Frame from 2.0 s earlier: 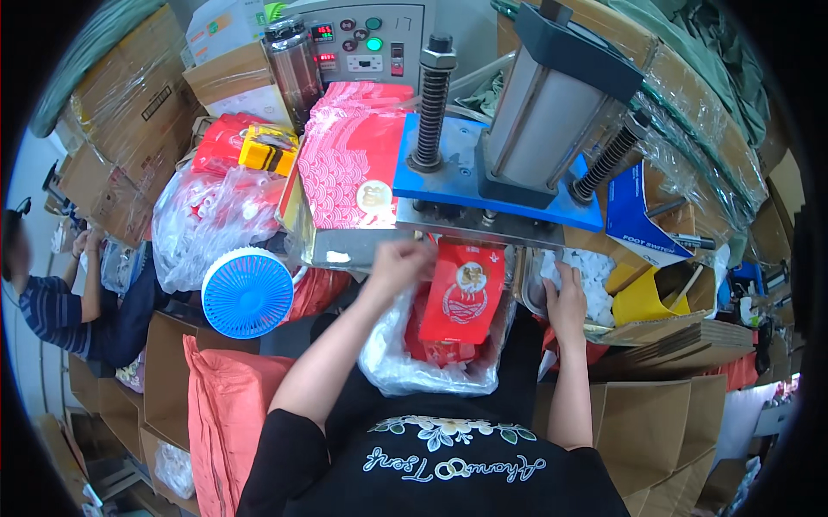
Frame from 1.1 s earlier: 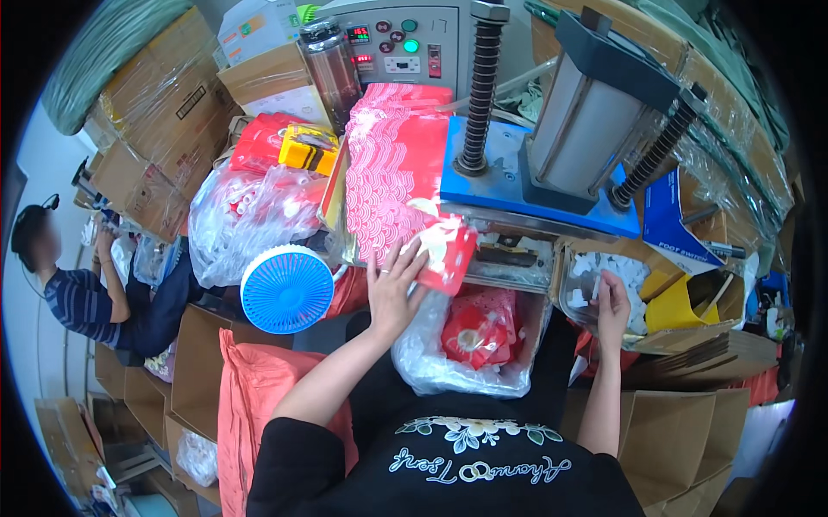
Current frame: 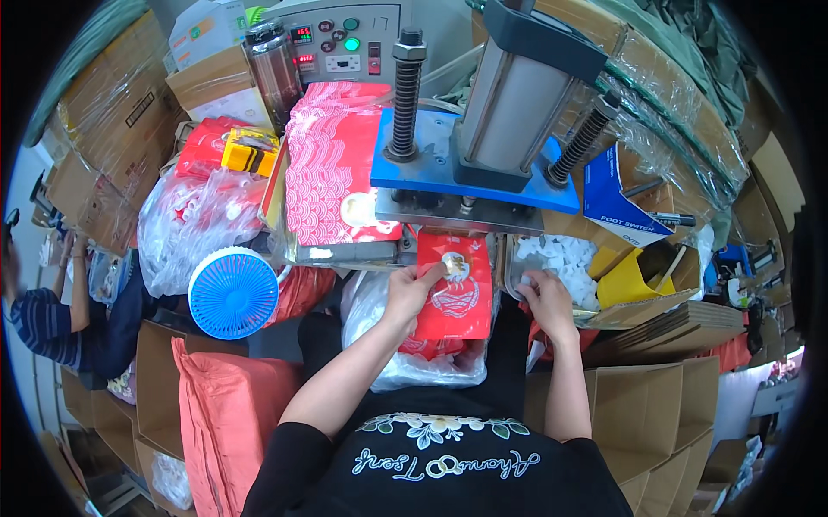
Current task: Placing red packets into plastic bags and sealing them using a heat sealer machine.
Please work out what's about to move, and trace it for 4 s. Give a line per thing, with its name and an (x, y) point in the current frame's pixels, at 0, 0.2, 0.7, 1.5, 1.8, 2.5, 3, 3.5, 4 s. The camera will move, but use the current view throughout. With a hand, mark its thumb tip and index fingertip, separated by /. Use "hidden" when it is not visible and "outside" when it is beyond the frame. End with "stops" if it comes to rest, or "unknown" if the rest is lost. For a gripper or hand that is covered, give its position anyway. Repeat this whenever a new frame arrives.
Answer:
red printed pouch: (343, 206) (349, 216) (396, 282) (451, 284) (451, 279) hidden hidden hidden hidden
red printed pouch: hidden hidden (341, 208) (341, 208) (355, 237) (442, 316) (450, 300) (451, 281) (451, 281)
red printed pouch: hidden hidden hidden hidden hidden (341, 206) (341, 206) (341, 206) (344, 225)
white plastic spout: (525, 279) (524, 278) (470, 281) hidden hidden hidden hidden hidden hidden
white plastic spout: hidden hidden hidden hidden (536, 253) (450, 291) (463, 253) hidden hidden
left hand: (443, 262)/(446, 269) (405, 246)/(387, 236) (394, 304)/(397, 296) (435, 258)/(436, 259) (365, 273)/(356, 241) (428, 325)/(427, 322) (437, 295)/(437, 300) (429, 260)/(429, 261) (349, 262)/(354, 248)
right hand: (524, 287)/(530, 276) (522, 282)/(530, 273) (473, 289)/(480, 275) (524, 258)/(523, 241) (543, 257)/(537, 242) (460, 288)/(448, 287) (497, 261)/(491, 249) (532, 259)/(542, 246) (541, 266)/(540, 252)

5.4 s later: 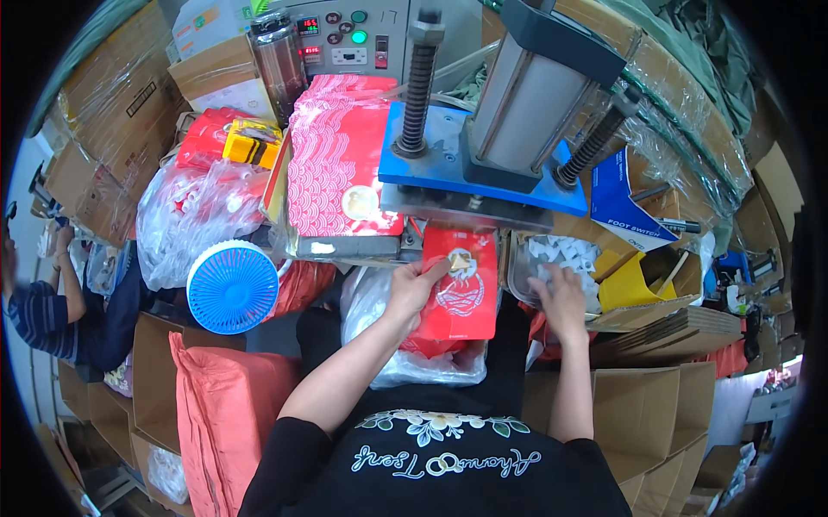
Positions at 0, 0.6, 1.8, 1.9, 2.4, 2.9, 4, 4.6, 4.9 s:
red printed pouch: (343, 200) (349, 229) (455, 285) (455, 284) (453, 278) hidden hidden hidden hidden
red printed pouch: hidden hidden (343, 202) (343, 202) (357, 234) (446, 305) (454, 276) hidden hidden
red printed pouch: hidden hidden hidden hidden hidden (346, 199) (396, 261) (453, 287) (451, 280)
white plastic spout: hidden hidden hidden hidden (534, 257) (468, 282) hidden hidden hidden
white plastic spout: hidden hidden hidden hidden hidden hidden (503, 268) (457, 226) hidden
left hand: (448, 261)/(452, 268) (351, 263)/(350, 245) (442, 260)/(446, 266) (440, 260)/(443, 265) (356, 264)/(354, 252) (426, 309)/(426, 306) (382, 284)/(382, 276) (443, 271)/(443, 277) (431, 256)/(420, 249)
right hand: (533, 280)/(549, 267) (568, 241)/(554, 238) (572, 248)/(564, 241) (571, 251)/(564, 242) (535, 263)/(533, 249) (468, 285)/(461, 265) (502, 277)/(504, 269) (528, 253)/(532, 237) (533, 257)/(535, 245)

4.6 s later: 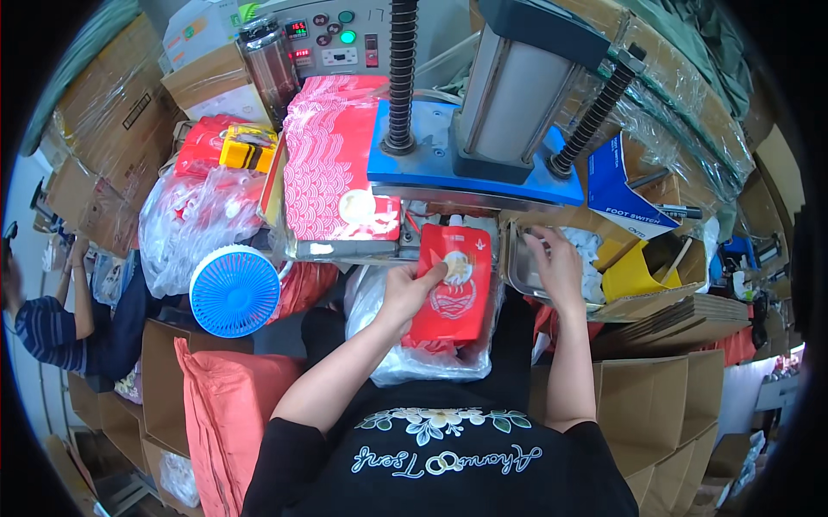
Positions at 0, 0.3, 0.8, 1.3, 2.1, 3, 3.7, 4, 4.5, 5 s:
red printed pouch: (340, 204) (340, 204) (388, 262) (446, 284) (453, 270) hidden hidden hidden hidden hidden
red printed pouch: hidden hidden (339, 205) (339, 205) (347, 236) (452, 275) (451, 273) (451, 273) hidden hidden
clear plastic bag of pouches: (420, 344) (420, 344) (420, 344) (420, 344) (420, 344) (420, 344) (420, 334) (421, 330) (427, 331) (441, 331)
white plastic spout: hidden hidden (501, 253) (455, 239) hidden hidden hidden hidden hidden hidden
left hand: (443, 266)/(444, 272) (430, 252)/(419, 245) (378, 287)/(383, 276) (437, 280)/(435, 284) (349, 266)/(347, 255) (444, 254)/(447, 261) (359, 322)/(347, 313) (358, 323)/(349, 331) (299, 301)/(306, 297) (305, 287)/(318, 285)
right hand: (528, 245)/(532, 228) (534, 248)/(535, 237) (502, 264)/(505, 249) (498, 261)/(505, 240) (536, 254)/(539, 239) (498, 303)/(496, 310) (491, 297)/(495, 292) (491, 293)/(495, 290) (544, 338)/(535, 329) (572, 339)/(565, 334)

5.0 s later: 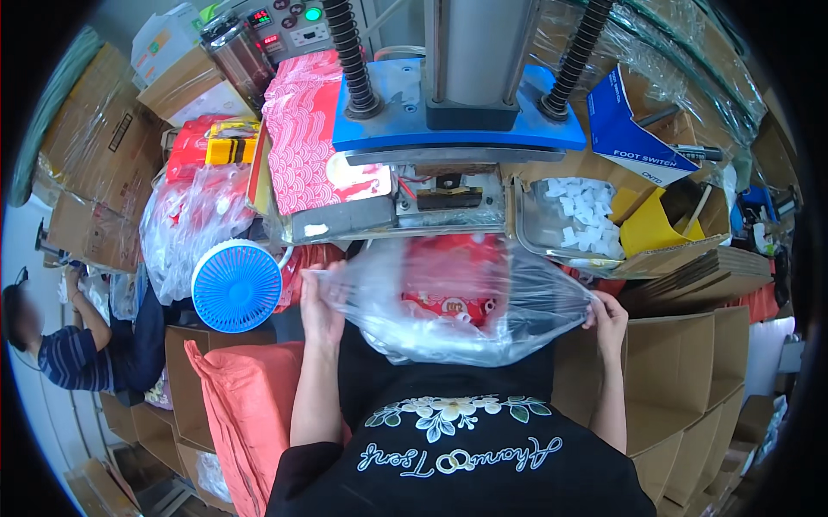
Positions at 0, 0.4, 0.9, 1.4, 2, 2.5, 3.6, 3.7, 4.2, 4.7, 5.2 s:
clear plastic bag of pouches: (450, 301) (444, 294) (436, 300) (440, 299) (437, 296) (442, 294) (443, 293) (444, 293) (443, 299) (448, 295) (491, 284)
left hand: (308, 271)/(322, 267) (457, 322)/(467, 293) (430, 280)/(442, 288) (434, 299)/(442, 292) (426, 272)/(431, 275) (442, 280)/(444, 279) (421, 297)/(413, 296) (418, 305)/(409, 305) (424, 253)/(426, 247) (407, 225)/(409, 226) (412, 225)/(411, 221)
right hand: (593, 299)/(585, 294) (463, 318)/(451, 307) (452, 299)/(454, 294) (442, 297)/(427, 283) (466, 273)/(462, 270) (454, 284)/(452, 277) (446, 277)/(445, 276) (448, 276)/(448, 275) (445, 327)/(454, 334) (428, 369)/(423, 373) (525, 442)/(491, 437)

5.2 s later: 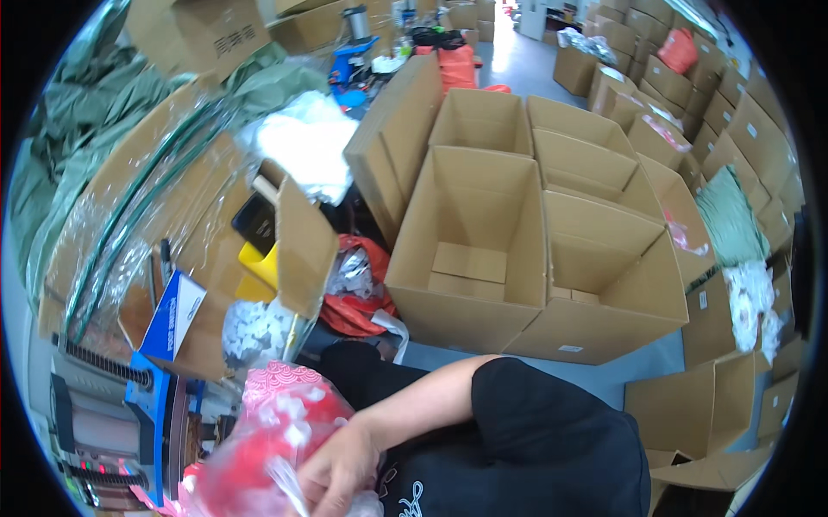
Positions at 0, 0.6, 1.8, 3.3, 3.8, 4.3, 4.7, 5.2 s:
clear plastic bag of pouches: (277, 447) (615, 103) hidden hidden hidden hidden hidden hidden
plastic-lined cardboard box: (320, 455) (320, 455) (315, 440) (294, 472) (292, 458) stops
left hand: (263, 451)/(263, 447) (269, 442)/(267, 439) outside (311, 493)/(329, 490) (308, 491)/(327, 488) (302, 488)/(319, 484) (299, 487)/(316, 481) (295, 486)/(313, 481)
right hand: outside (691, 70)/(681, 68) (347, 428)/(340, 420) (325, 478)/(312, 492) (336, 472)/(325, 485) (332, 476)/(316, 483) (324, 466)/(306, 467) (311, 439)/(293, 431)

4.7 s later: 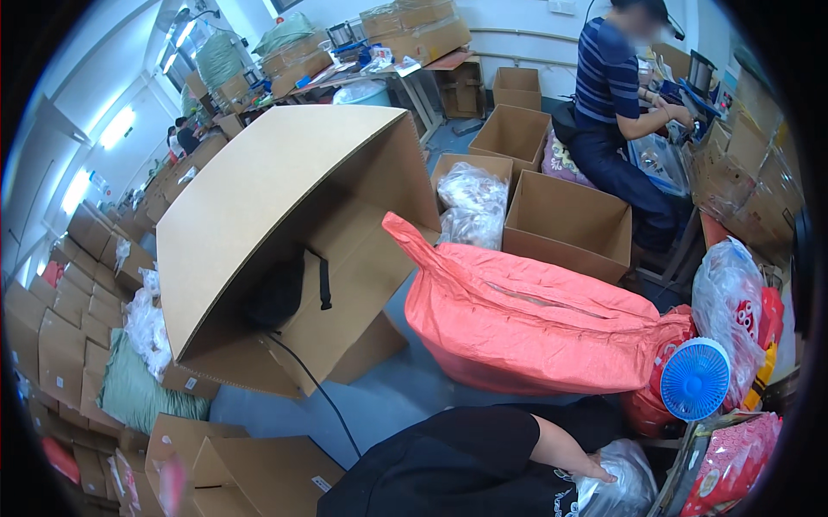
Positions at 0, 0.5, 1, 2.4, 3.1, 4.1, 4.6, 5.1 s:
red printed pouch: (718, 470) (718, 470) (718, 470) (718, 470) (718, 470) (718, 470) (694, 457) (689, 477)
plastic-lined cardboard box: (616, 483) (615, 482) (567, 516) (548, 516) (554, 516) (583, 516) outside outside
left hand: (617, 470)/(602, 460) (621, 468)/(605, 457) (618, 464)/(610, 441) (637, 483)/(641, 470) (632, 481)/(637, 477) (692, 477)/(716, 472) (699, 455)/(717, 463) (658, 480)/(683, 480)
right hand: (584, 493)/(602, 488) (587, 506)/(602, 509) outside outside outside outside outside outside

